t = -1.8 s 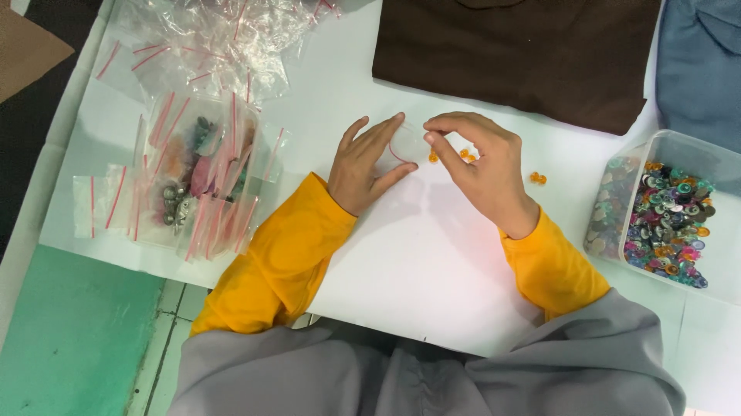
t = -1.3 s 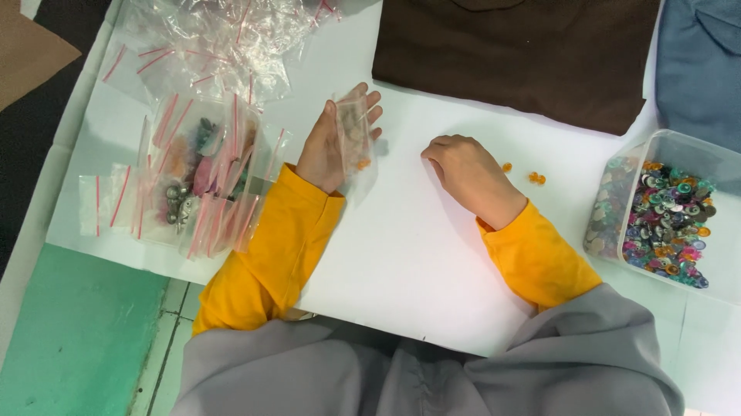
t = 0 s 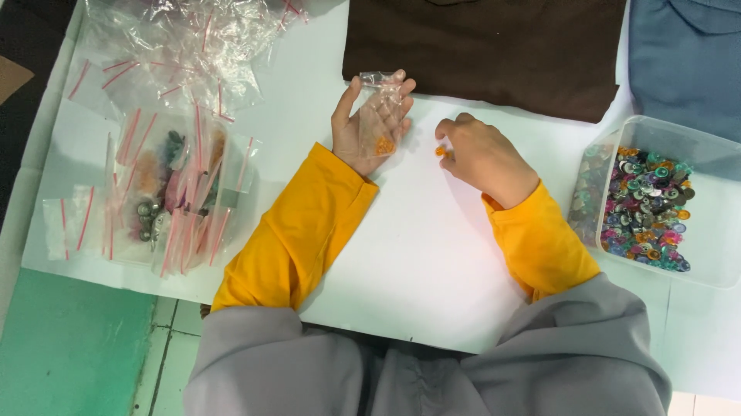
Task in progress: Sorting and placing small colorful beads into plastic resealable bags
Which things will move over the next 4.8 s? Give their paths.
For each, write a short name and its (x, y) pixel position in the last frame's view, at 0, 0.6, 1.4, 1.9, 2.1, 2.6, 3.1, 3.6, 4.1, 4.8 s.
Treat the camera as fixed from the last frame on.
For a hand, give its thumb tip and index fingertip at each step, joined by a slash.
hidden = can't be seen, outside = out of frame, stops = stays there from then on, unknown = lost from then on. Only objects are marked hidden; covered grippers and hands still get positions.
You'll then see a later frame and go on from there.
small clear zip bag: (380, 116) (402, 145) (401, 116) (485, 165) (488, 165) (460, 117) (488, 168) (464, 121) (523, 126) (506, 133)
small bunch of orange beads: (443, 151) (439, 109) hidden hidden hidden hidden hidden hidden hidden hidden
small bunch of orange beads: (474, 167) (474, 167) (521, 149) (550, 139) hidden hidden hidden hidden hidden hidden
left hand: (358, 78)/(402, 74) (394, 117)/(436, 123) (379, 77)/(430, 79) (489, 133)/(525, 158) (490, 135)/(521, 158) (450, 77)/(492, 84) (488, 134)/(525, 158) (441, 76)/(496, 84) (503, 139)/(508, 111) (497, 148)/(499, 132)
right hand: (448, 158)/(442, 142) (434, 115)/(431, 100) (481, 178)/(466, 163) (543, 146)/(552, 129) (527, 154)/(531, 135) (530, 192)/(511, 183) (541, 154)/(543, 135) (512, 151)/(537, 114) (525, 138)/(523, 145) (510, 150)/(510, 143)

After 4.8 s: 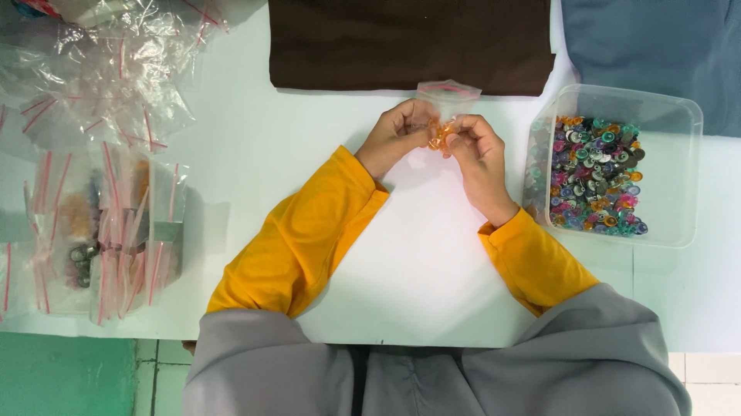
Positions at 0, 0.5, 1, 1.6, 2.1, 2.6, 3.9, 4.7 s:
small clear zip bag: (445, 118) (426, 117) (440, 110) (468, 100) (470, 97) (471, 105) (467, 115) (460, 102)
right hand: (450, 134)/(450, 128) (442, 138)/(438, 130) (456, 130)/(450, 121) (463, 126)/(465, 119) (462, 128)/(466, 118) (458, 129)/(467, 122) (470, 122)/(473, 123) (470, 125)/(470, 112)

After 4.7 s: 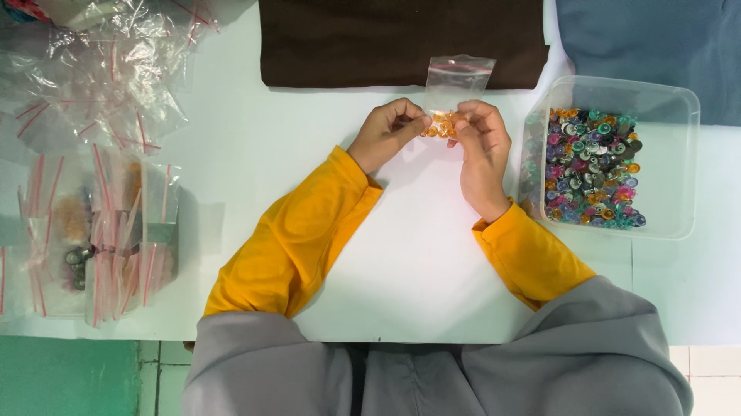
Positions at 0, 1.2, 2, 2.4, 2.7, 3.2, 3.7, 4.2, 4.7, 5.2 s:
small clear zip bag: (453, 98) (440, 102) (455, 100) (446, 115) (443, 115) (457, 114) (449, 108) (447, 111) (443, 121) (435, 146)
left hand: (426, 121)/(427, 123) (436, 127)/(438, 114) (435, 139)/(434, 108) (439, 150)/(440, 122) (432, 146)/(434, 124) (439, 132)/(438, 125) (431, 123)/(433, 118) (429, 122)/(432, 114) (425, 121)/(429, 123) (425, 118)/(428, 116)
right hand: (463, 121)/(463, 108) (461, 118)/(456, 114) (466, 115)/(459, 116) (449, 122)/(447, 121) (443, 123)/(443, 122) (455, 122)/(453, 119) (460, 118)/(453, 117) (452, 123)/(453, 117) (455, 126)/(454, 119) (457, 121)/(456, 124)

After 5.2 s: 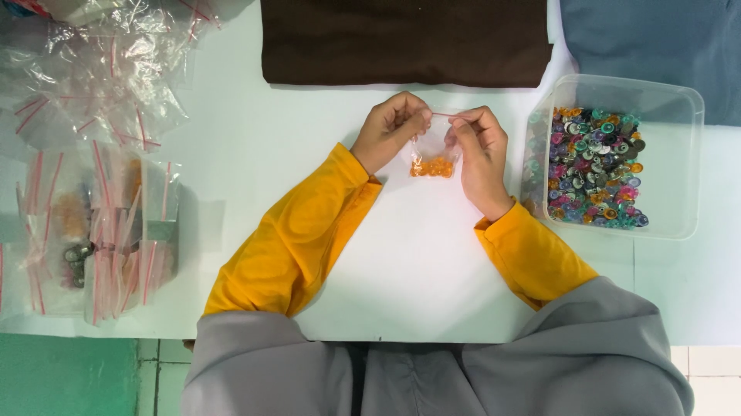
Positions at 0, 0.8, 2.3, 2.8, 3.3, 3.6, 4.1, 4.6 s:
small clear zip bag: (435, 144) (437, 147) (429, 145) (429, 146) (421, 158) (379, 197) (188, 264) (6, 293)
left hand: (426, 117)/(429, 114) (429, 115)/(426, 122) (430, 113)/(422, 121) (428, 109)/(420, 124) (423, 133)/(419, 131) (375, 182)/(364, 175) (209, 279)/(177, 254) (42, 282)/(7, 307)
right hand: (458, 119)/(457, 122) (458, 119)/(460, 129) (459, 115)/(452, 124) (463, 114)/(456, 125) (433, 130)/(433, 130) (382, 186)/(381, 179) (200, 264)/(197, 258) (5, 279)/outside

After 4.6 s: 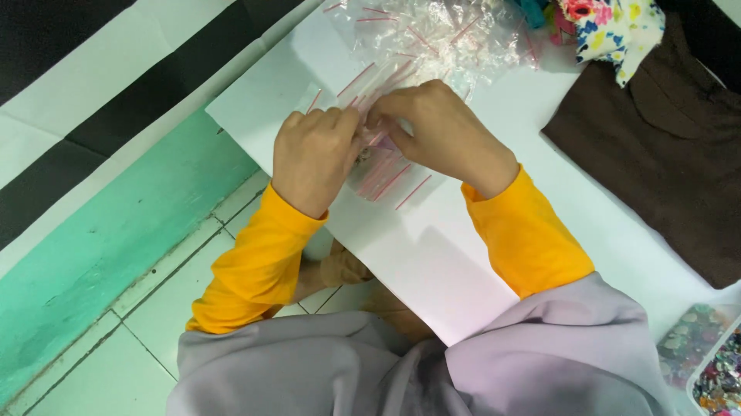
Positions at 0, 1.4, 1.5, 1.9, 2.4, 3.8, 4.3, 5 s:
small clear zip bag: (368, 129) (359, 151) (364, 152) (356, 145) stops
left hand: (367, 136)/(347, 135) (352, 177)/(351, 161) (360, 186)/(353, 166) (473, 241)/(479, 220) (481, 204)/(485, 194) (720, 352)/outside outside (664, 373)/outside
right hand: (394, 125)/(374, 129) (409, 150)/(364, 134) (415, 151)/(375, 147) (469, 165)/(468, 146) (499, 215)/(502, 199) (702, 386)/outside outside (711, 391)/outside

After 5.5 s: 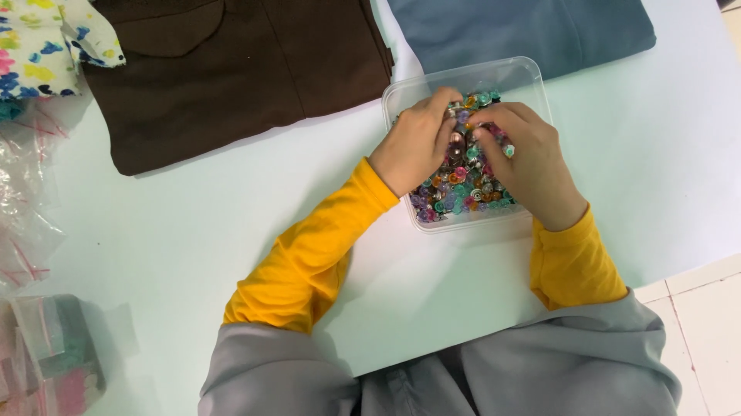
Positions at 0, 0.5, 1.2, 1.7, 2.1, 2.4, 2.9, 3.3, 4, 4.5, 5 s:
translucent purple bead: hidden hidden hidden hidden (443, 130) (358, 145) (275, 193) (277, 191) (280, 183) stops
translucent purple bead: hidden hidden hidden hidden (485, 112) (440, 196) (359, 186) (308, 180) stops
left hand: (451, 122)/(461, 102) (430, 210)/(456, 115) (422, 152)/(438, 140) (428, 143)/(437, 145) (439, 141)/(451, 125) (357, 159)/(356, 138) (276, 198)/(265, 194) (279, 203)/(265, 189) (276, 203)/(261, 188) (397, 205)/(397, 197) (418, 138)/(428, 149)
right hand: (477, 130)/(469, 118) (453, 208)/(456, 124) (461, 157)/(443, 145) (470, 155)/(461, 148) (487, 120)/(481, 109) (426, 218)/(425, 213) (288, 211)/(289, 208) (291, 197)/(286, 180) (297, 197)/(286, 185) (416, 190)/(412, 171) (434, 165)/(440, 161)

